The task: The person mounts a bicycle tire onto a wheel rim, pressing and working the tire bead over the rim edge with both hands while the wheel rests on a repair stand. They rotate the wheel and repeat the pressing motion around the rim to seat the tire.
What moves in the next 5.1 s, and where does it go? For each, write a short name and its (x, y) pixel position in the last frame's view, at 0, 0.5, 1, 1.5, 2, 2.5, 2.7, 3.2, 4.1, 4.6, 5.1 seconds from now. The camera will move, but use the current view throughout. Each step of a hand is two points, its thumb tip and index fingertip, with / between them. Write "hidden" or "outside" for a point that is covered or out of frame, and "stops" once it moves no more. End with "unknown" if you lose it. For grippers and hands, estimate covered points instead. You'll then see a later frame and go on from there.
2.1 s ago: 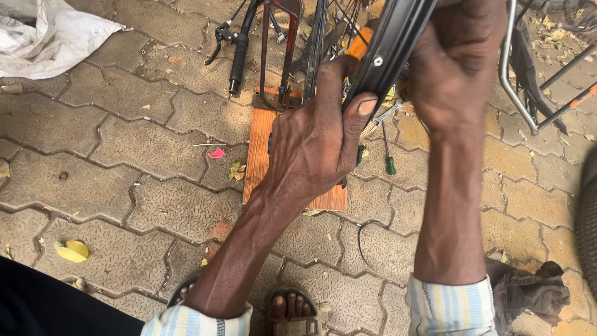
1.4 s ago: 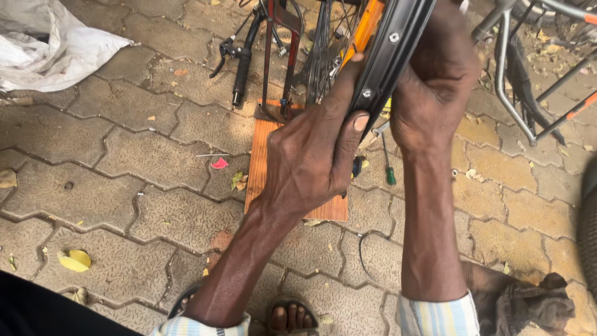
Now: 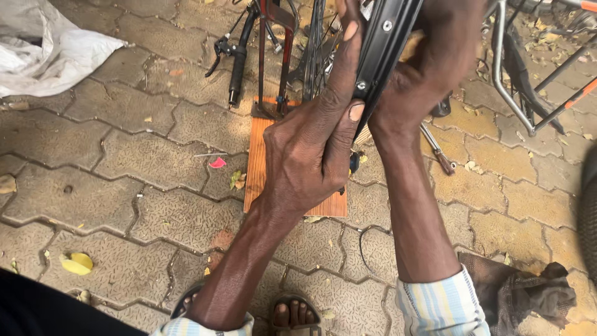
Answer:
black bicycle wheel rim with spokes: (377, 58) (375, 56) (374, 51) (375, 44) (375, 50) (377, 46) (376, 47) (377, 46) (378, 45) (379, 41) (374, 48)
left hand: (350, 107)/(340, 46) (347, 111)/(341, 59) (350, 102)/(339, 51) (367, 60)/outside (350, 105)/(334, 46) (358, 96)/(342, 38) (353, 103)/(338, 40) (354, 100)/(338, 37) (356, 97)/(343, 30) (354, 100)/(340, 35) (361, 93)/(339, 22)
right hand: (369, 16)/(402, 13) (391, 50)/(364, 25) (365, 45)/(384, 12) outside (381, 38)/(383, 3) (363, 15)/outside outside (358, 27)/(389, 48) outside (366, 13)/(394, 4) (387, 13)/outside

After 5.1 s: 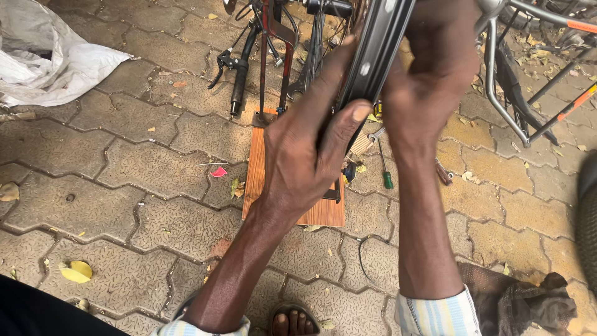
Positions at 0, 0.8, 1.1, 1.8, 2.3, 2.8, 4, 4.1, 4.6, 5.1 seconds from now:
left hand: (358, 106)/(336, 40) (353, 105)/(339, 46) (354, 111)/(341, 39) (366, 126)/(322, 56) (350, 109)/(339, 52) (355, 107)/(345, 49) (353, 114)/(346, 59) (356, 114)/(345, 56) (353, 114)/(344, 50) (358, 107)/(336, 48)
right hand: (382, 31)/(404, 19) (348, 42)/(372, 14) (339, 31)/(382, 20) (394, 62)/(448, 19) (391, 20)/(355, 11) (364, 24)/(402, 43) (396, 12)/(370, 12) (409, 19)/(389, 6) (359, 24)/(400, 13) (367, 32)/(401, 39)

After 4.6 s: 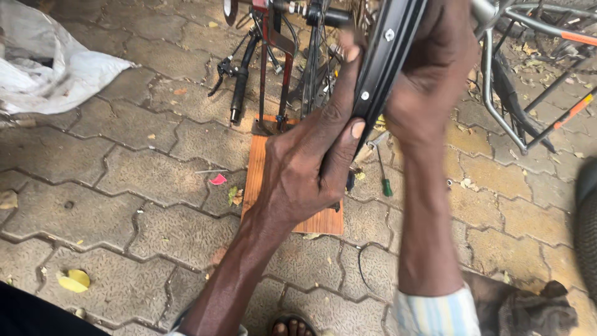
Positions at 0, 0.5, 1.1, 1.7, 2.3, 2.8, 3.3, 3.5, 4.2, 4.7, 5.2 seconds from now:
black bicycle wheel rim with spokes: (378, 70) (374, 72) (377, 75) (372, 82) (377, 69) (376, 74) (377, 68) (376, 69) (374, 71) (375, 71) (370, 70)
small metal spoke wrench: hidden hidden hidden hidden (423, 20) (396, 17) (372, 14) (372, 6) hidden hidden hidden
left hand: (354, 124)/(344, 63) (358, 118)/(337, 61) (353, 127)/(346, 80) (349, 131)/(342, 80) (362, 127)/(320, 56) (354, 126)/(341, 68) (349, 128)/(337, 79) (357, 118)/(342, 63) (351, 123)/(340, 72) (350, 124)/(340, 76) (358, 123)/(326, 59)
right hand: (359, 37)/(399, 27) (366, 44)/(400, 52) outside (382, 53)/(396, 36) (387, 49)/(426, 13) (381, 42)/(384, 9) (360, 32)/(393, 19) (381, 37)/(399, 28) (405, 4)/(384, 0) (361, 25)/(407, 36) (387, 27)/outside

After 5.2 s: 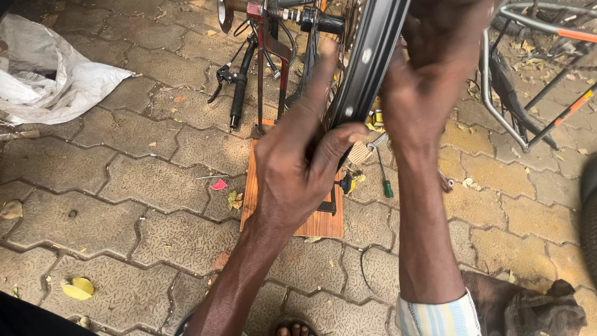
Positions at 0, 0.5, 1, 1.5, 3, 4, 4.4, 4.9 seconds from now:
left hand: (354, 126)/(320, 64) (343, 129)/(330, 82) (343, 126)/(333, 73) (347, 125)/(330, 75) (343, 130)/(334, 81) (342, 132)/(336, 89) (342, 134)/(336, 95) (345, 122)/(337, 82)
right hand: (380, 31)/outside (388, 25)/(362, 37) (356, 18)/outside (349, 47)/(390, 44) (376, 35)/(393, 37) (363, 38)/(366, 19) (340, 28)/(374, 28) (352, 40)/(391, 31)

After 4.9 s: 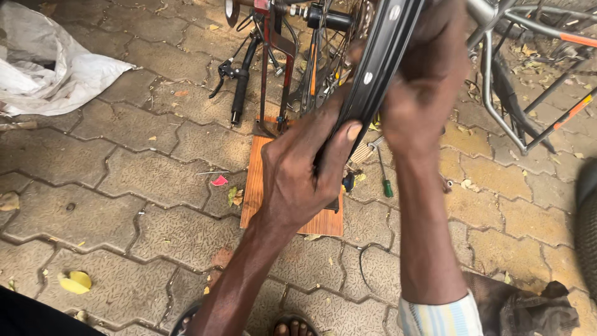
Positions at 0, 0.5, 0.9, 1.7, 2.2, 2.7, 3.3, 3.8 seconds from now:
left hand: (350, 121)/(343, 80) (349, 127)/(342, 82) (347, 122)/(329, 75) (352, 125)/(340, 129) (342, 136)/(331, 103) (356, 116)/(343, 62) (353, 117)/(337, 64) (351, 112)/(345, 53)
right hand: (359, 38)/(399, 31) (387, 44)/(375, 23) (351, 47)/outside (363, 45)/(397, 50) (394, 2)/outside (389, 30)/(358, 20) (340, 49)/(373, 63) (367, 77)/(385, 73)

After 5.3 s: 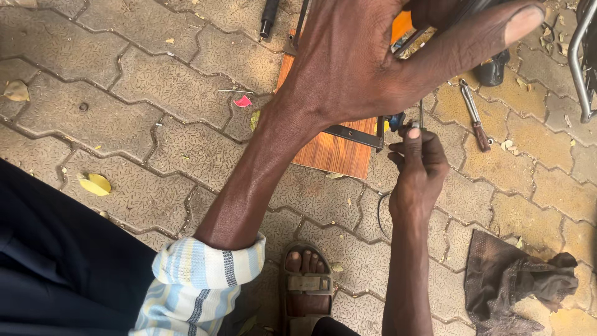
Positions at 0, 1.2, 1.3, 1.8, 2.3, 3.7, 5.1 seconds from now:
black bicycle wheel rim with spokes: (443, 23) (425, 42) (423, 40) (463, 25) outside outside (429, 10)
small metal spoke wrench: (413, 125) (398, 135) (397, 135) (399, 136) (398, 137) (396, 136) hidden
left hand: (463, 58)/(470, 6) (287, 18)/(301, 80) (252, 5)/(292, 70) (464, 36)/(422, 29) (497, 31)/(439, 40) (469, 38)/(427, 23) (380, 99)/(371, 86)
right hand: (413, 131)/(404, 135) (397, 141)/(390, 144) (397, 140)/(390, 145) (398, 140)/(392, 144) (396, 140)/(391, 145) (396, 140)/(390, 143) (422, 37)/outside

